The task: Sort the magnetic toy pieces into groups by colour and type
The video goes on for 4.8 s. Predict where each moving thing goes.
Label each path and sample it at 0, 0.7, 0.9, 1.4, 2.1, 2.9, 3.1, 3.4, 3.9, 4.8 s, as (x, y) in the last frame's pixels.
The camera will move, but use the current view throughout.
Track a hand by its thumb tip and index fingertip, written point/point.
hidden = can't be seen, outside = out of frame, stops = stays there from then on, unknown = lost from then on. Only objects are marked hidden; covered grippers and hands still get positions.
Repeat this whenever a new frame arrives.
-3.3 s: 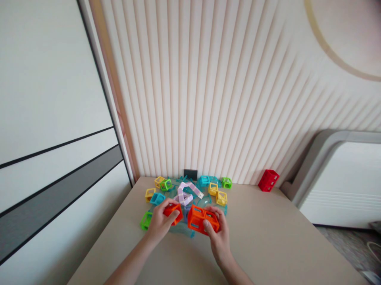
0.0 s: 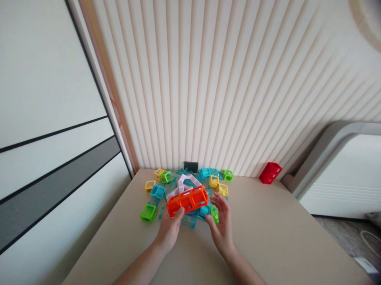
orange magnetic cube: hidden (190, 220) (192, 221) (188, 211) (274, 187) (278, 189) stops
orange two-cube magnetic block: hidden (208, 207) (209, 206) (210, 206) (287, 182) stops
right hand: (207, 214)/(215, 198) (210, 211)/(206, 203) (212, 211)/(206, 206) (201, 219)/(200, 209) (272, 185)/(276, 187) (275, 187)/(279, 188) (274, 190)/(284, 188) (247, 196)/(247, 187) (222, 209)/(218, 206) (213, 218)/(206, 210)

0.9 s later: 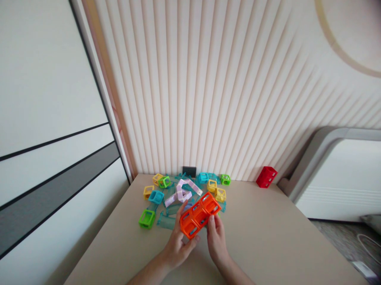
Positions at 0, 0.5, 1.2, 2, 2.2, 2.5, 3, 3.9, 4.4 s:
orange magnetic cube: (189, 225) (186, 215) (269, 190) (273, 192) stops
orange two-cube magnetic block: (205, 209) (207, 208) (280, 185) stops
green magnetic cube: (215, 220) (215, 220) (215, 220) (215, 220) (215, 220) (215, 220) (215, 220) (215, 217) (220, 215)
left hand: (198, 236)/(197, 214) (185, 222)/(195, 221) (202, 241)/(206, 245) (201, 240)/(205, 244) (201, 240)/(205, 244) (199, 240)/(204, 244) (156, 211)/(161, 208) (199, 226)/(210, 215) (205, 228)/(211, 211)
right hand: (209, 215)/(204, 211) (198, 224)/(197, 213) (268, 188)/(272, 190) (271, 190)/(275, 192) (270, 194)/(280, 191) (243, 199)/(244, 191) (220, 213)/(215, 210) (211, 223)/(204, 215) (219, 216)/(216, 205)

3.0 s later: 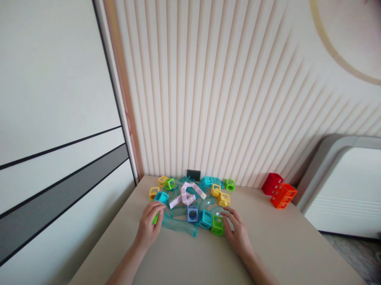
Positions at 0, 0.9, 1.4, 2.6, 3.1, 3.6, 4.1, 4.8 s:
green magnetic cube: (218, 226) (219, 222) (224, 220) (190, 208) (199, 220) (189, 209) (195, 215) (189, 219)
green magnetic cube: (230, 184) (230, 184) (230, 184) (238, 189) (227, 196) (210, 211) (208, 215) (207, 222)
left hand: (162, 211)/(167, 209) (203, 230)/(214, 219) (209, 233)/(215, 215) (190, 214)/(188, 206) (198, 226)/(194, 210) (186, 212)/(184, 205) (187, 213)/(189, 201) (186, 215)/(192, 207)
right hand: (224, 218)/(219, 215) (215, 228)/(207, 219) (223, 221)/(220, 209) (235, 186)/(238, 187) (228, 198)/(228, 193) (211, 215)/(211, 203) (210, 219)/(211, 205) (210, 225)/(209, 211)

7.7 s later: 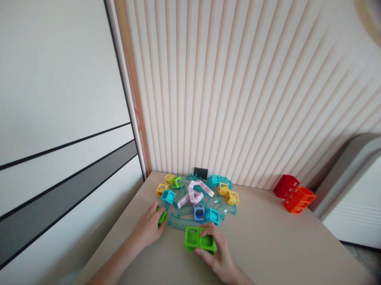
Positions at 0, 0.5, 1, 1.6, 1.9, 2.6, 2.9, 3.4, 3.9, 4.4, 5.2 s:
green magnetic cube: (192, 238) (191, 240) (193, 238) (221, 208) (216, 210) (208, 211) (206, 213) (191, 208) (186, 208) (187, 209) (178, 198)
green magnetic cube: (207, 240) (207, 242) (208, 241) (234, 219) (229, 220) (220, 223) (220, 223) (205, 213) (200, 215) (200, 216) (190, 195)
green magnetic cube: (162, 218) (161, 219) (152, 225) (197, 204) (197, 209) (199, 221) (200, 225) (188, 224) (181, 226) (181, 226) (179, 212)
green magnetic cube: (176, 182) (176, 182) (176, 182) (176, 182) (176, 182) (176, 182) (176, 182) (176, 182) (176, 182) (178, 180) (204, 176)
left hand: (161, 221)/(166, 213) (162, 224)/(168, 217) (150, 225)/(158, 204) (193, 205)/(190, 193) (197, 215)/(193, 199) (199, 216)/(201, 206) (201, 220)/(206, 217) (189, 214)/(192, 207) (182, 214)/(188, 211) (182, 213)/(190, 210) (176, 203)/(185, 201)
right hand: (197, 249)/(200, 238) (196, 252)/(199, 240) (197, 249)/(201, 238) (230, 211)/(231, 208) (226, 214)/(227, 208) (215, 218)/(218, 208) (214, 218)/(216, 209) (214, 202)/(206, 193) (175, 183)/(175, 176) (178, 182)/(176, 178) (206, 176)/(205, 170)

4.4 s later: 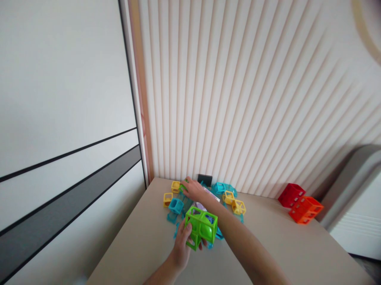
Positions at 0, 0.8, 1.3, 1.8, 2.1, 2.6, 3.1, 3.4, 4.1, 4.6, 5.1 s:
green magnetic cube: (195, 219) (185, 208) (204, 174) (204, 176) (207, 176) (206, 176) (208, 175) (215, 180) (224, 186) (224, 185) (220, 190)
green magnetic cube: (209, 227) (198, 204) (217, 170) (217, 174) (219, 176) (218, 177) (222, 177) (229, 185) (240, 195) (240, 194) (235, 195)
green magnetic cube: (193, 239) (190, 224) (209, 187) (208, 190) (207, 190) (206, 190) (208, 188) (211, 193) (218, 200) (218, 200) (219, 206)
green magnetic cube: (183, 188) (212, 184) (229, 183) (224, 187) (223, 190) (221, 190) (224, 189) (228, 198) (237, 209) (236, 209) (235, 214)
left hand: (191, 223)/(198, 220) (185, 213)/(193, 210) (210, 176)/(210, 172) (211, 178)/(209, 175) (215, 182)/(209, 176) (213, 179)/(209, 178) (217, 184)/(208, 175) (223, 192)/(209, 174) (231, 198)/(219, 177) (230, 197)/(218, 177) (233, 201)/(221, 184)
right hand: (183, 189)/(181, 184) (213, 184)/(212, 177) (233, 187)/(232, 182) (225, 189)/(218, 185) (223, 190)/(214, 190) (222, 193)/(219, 184) (225, 191)/(222, 186) (239, 189)/(236, 175) (241, 191)/(236, 187) (237, 191)/(239, 177) (244, 196)/(237, 179)

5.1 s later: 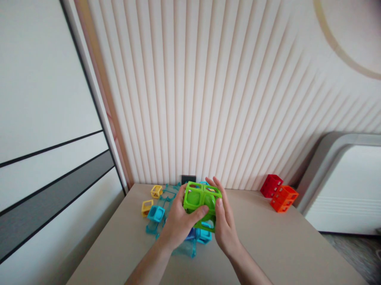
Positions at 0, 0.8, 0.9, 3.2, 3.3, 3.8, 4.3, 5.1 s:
green magnetic cube: (195, 193) (201, 202) (204, 205) hidden (238, 196) (247, 185) stops
green magnetic cube: (211, 197) (220, 203) (224, 206) hidden (250, 198) (257, 187) stops
green magnetic cube: (193, 213) (196, 217) (198, 219) hidden (236, 207) (247, 192) stops
green magnetic cube: (208, 221) hidden hidden hidden (248, 209) (256, 192) stops
left hand: (207, 205)/(198, 186) (209, 217)/(197, 186) (210, 219)/(200, 191) (191, 239)/(196, 226) (183, 250)/(190, 243) unknown
right hand: (219, 197)/(214, 179) (217, 207)/(214, 193) (219, 210)/(219, 200) unknown

